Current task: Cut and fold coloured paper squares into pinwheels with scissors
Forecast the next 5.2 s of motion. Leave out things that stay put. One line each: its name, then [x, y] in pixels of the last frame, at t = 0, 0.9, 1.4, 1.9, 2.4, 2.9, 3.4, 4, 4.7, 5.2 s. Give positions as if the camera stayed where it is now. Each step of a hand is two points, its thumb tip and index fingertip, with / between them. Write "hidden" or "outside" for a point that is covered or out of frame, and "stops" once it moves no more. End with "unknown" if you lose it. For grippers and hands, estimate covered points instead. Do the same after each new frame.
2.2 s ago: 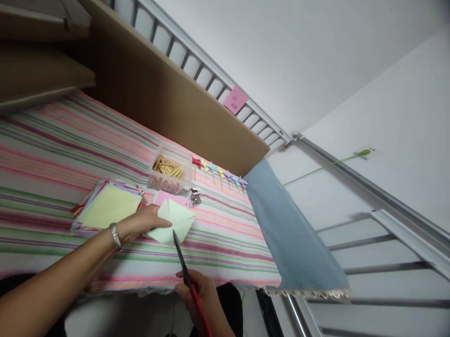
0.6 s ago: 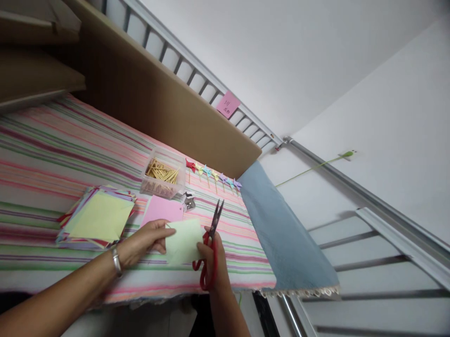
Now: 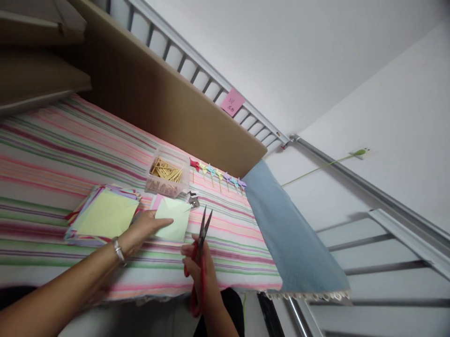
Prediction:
pale green paper square: [184, 231] [172, 224] [172, 224] [172, 224] [172, 225] [170, 226] [173, 244] [187, 237] [174, 225] [174, 226]
red-handled scissors: [200, 254] [191, 287] [191, 285] [191, 284] [190, 284] [188, 288] [225, 271] [213, 240] [194, 273] [192, 285]
right hand: [186, 256]/[193, 237] [182, 290]/[178, 282] [179, 290]/[178, 280] [178, 291]/[177, 282] [178, 289]/[176, 284] [180, 299]/[176, 284] [210, 272]/[211, 251] [203, 241]/[207, 225] [187, 279]/[183, 265] [181, 289]/[178, 283]

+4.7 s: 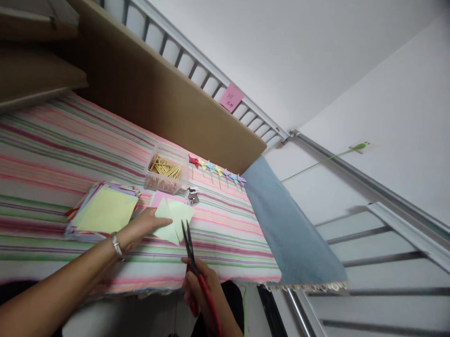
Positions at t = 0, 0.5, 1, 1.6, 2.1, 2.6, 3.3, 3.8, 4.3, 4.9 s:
pale green paper square: [173, 220] [173, 222] [174, 223] [174, 223] [174, 222] [170, 218] [176, 250] [180, 232] [176, 228] [172, 223]
red-handled scissors: [194, 267] [192, 278] [190, 278] [190, 277] [190, 277] [190, 283] [204, 241] [204, 237] [194, 270] [191, 282]
left hand: [174, 219]/[176, 218] [174, 222]/[175, 221] [175, 223]/[176, 222] [175, 223]/[176, 222] [174, 222]/[176, 221] [171, 219]/[172, 216] [177, 248]/[184, 244] [185, 232]/[189, 229] unknown
right hand: [187, 272]/[183, 259] [181, 282]/[179, 276] [180, 281]/[178, 275] [180, 280]/[178, 275] [179, 282]/[177, 277] [184, 294]/[180, 283] [193, 249]/[195, 230] [193, 239]/[200, 226] [187, 276]/[183, 263] [181, 287]/[178, 283]

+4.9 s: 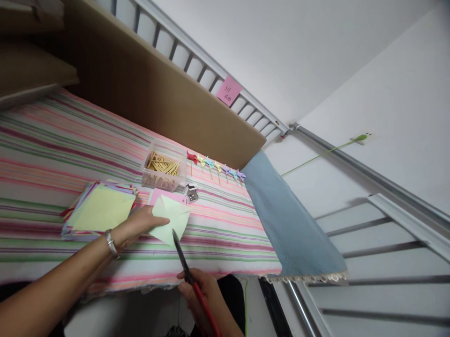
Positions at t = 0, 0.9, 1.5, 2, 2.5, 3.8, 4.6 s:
pale green paper square: [169, 220] [169, 221] [169, 222] [169, 222] hidden [167, 212] [175, 213]
red-handled scissors: [191, 278] [189, 277] [188, 277] [188, 277] [190, 274] [204, 223] [204, 223]
right hand: [180, 283]/[178, 279] [177, 282]/[176, 277] [177, 282]/[176, 277] [177, 282]/[176, 279] [183, 284]/[181, 277] [206, 233]/[208, 224] [201, 227]/[202, 218]

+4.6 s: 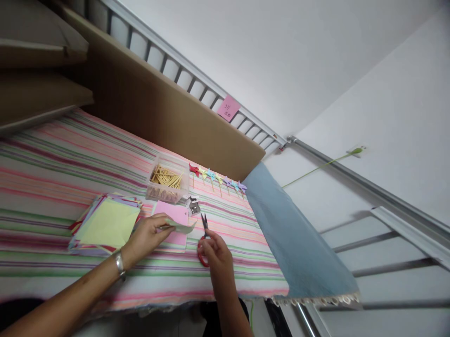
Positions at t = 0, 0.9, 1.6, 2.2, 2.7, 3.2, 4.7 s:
pale green paper square: [179, 227] [191, 236] [177, 242] [173, 233] [174, 231] [175, 229] [174, 238]
left hand: [174, 227]/[175, 231] [175, 224]/[183, 225] [180, 235]/[184, 231] [176, 228]/[175, 230] [175, 228]/[176, 228] [177, 230]/[178, 228] [175, 235]/[173, 229]
right hand: [204, 241]/[206, 232] [203, 236]/[195, 229] [185, 237]/[181, 233] [181, 241]/[175, 232] [171, 254]/[164, 251] [176, 241]/[176, 244] [181, 237]/[183, 233]

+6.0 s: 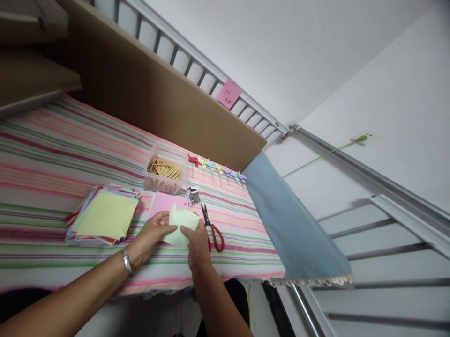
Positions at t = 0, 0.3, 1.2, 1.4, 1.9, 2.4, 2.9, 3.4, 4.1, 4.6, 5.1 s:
pale green paper square: [181, 226] [179, 226] [177, 225] [179, 225] [180, 227] [176, 228] [178, 227] [179, 228] [179, 234] [182, 241] [185, 239]
left hand: [179, 225]/[177, 214] [177, 224]/[174, 214] [175, 225]/[173, 214] [177, 228]/[176, 215] [178, 232]/[179, 219] [177, 226]/[175, 216] [177, 231]/[177, 219] [178, 233]/[180, 222] [176, 235]/[180, 224] [177, 244]/[183, 229] [181, 229]/[181, 217]
right hand: [182, 227]/[193, 212] [180, 230]/[187, 215] [182, 245]/[177, 244] [182, 240]/[180, 240] [181, 236]/[178, 239] [189, 246]/[181, 242] [180, 240]/[179, 244] [180, 237]/[179, 242] [187, 235]/[190, 228] [182, 243]/[187, 215] [188, 236]/[194, 213]

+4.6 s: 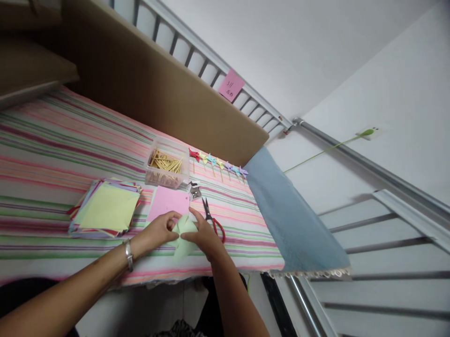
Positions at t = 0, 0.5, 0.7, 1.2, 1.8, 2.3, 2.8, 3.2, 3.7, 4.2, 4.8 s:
pale green paper square: [184, 234] [187, 232] [186, 227] [181, 225] [174, 220] [175, 220] [177, 224] [176, 227] stops
left hand: [179, 236]/[185, 222] [183, 222]/[182, 210] [186, 224]/[185, 214] [183, 222]/[186, 219] [176, 216]/[170, 218] [177, 216]/[171, 219] [181, 222]/[178, 225] [182, 226]/[181, 228] [182, 226]/[177, 229] [179, 227]/[177, 229] [179, 240]/[182, 238]
right hand: [184, 236]/[189, 208] [190, 229]/[196, 207] [190, 224]/[200, 205] [184, 222]/[194, 205] [193, 236]/[192, 219] [192, 240]/[182, 233] [185, 233]/[183, 233] [183, 230]/[182, 230] [184, 229]/[182, 230] [187, 231]/[186, 228] [185, 242]/[182, 212]

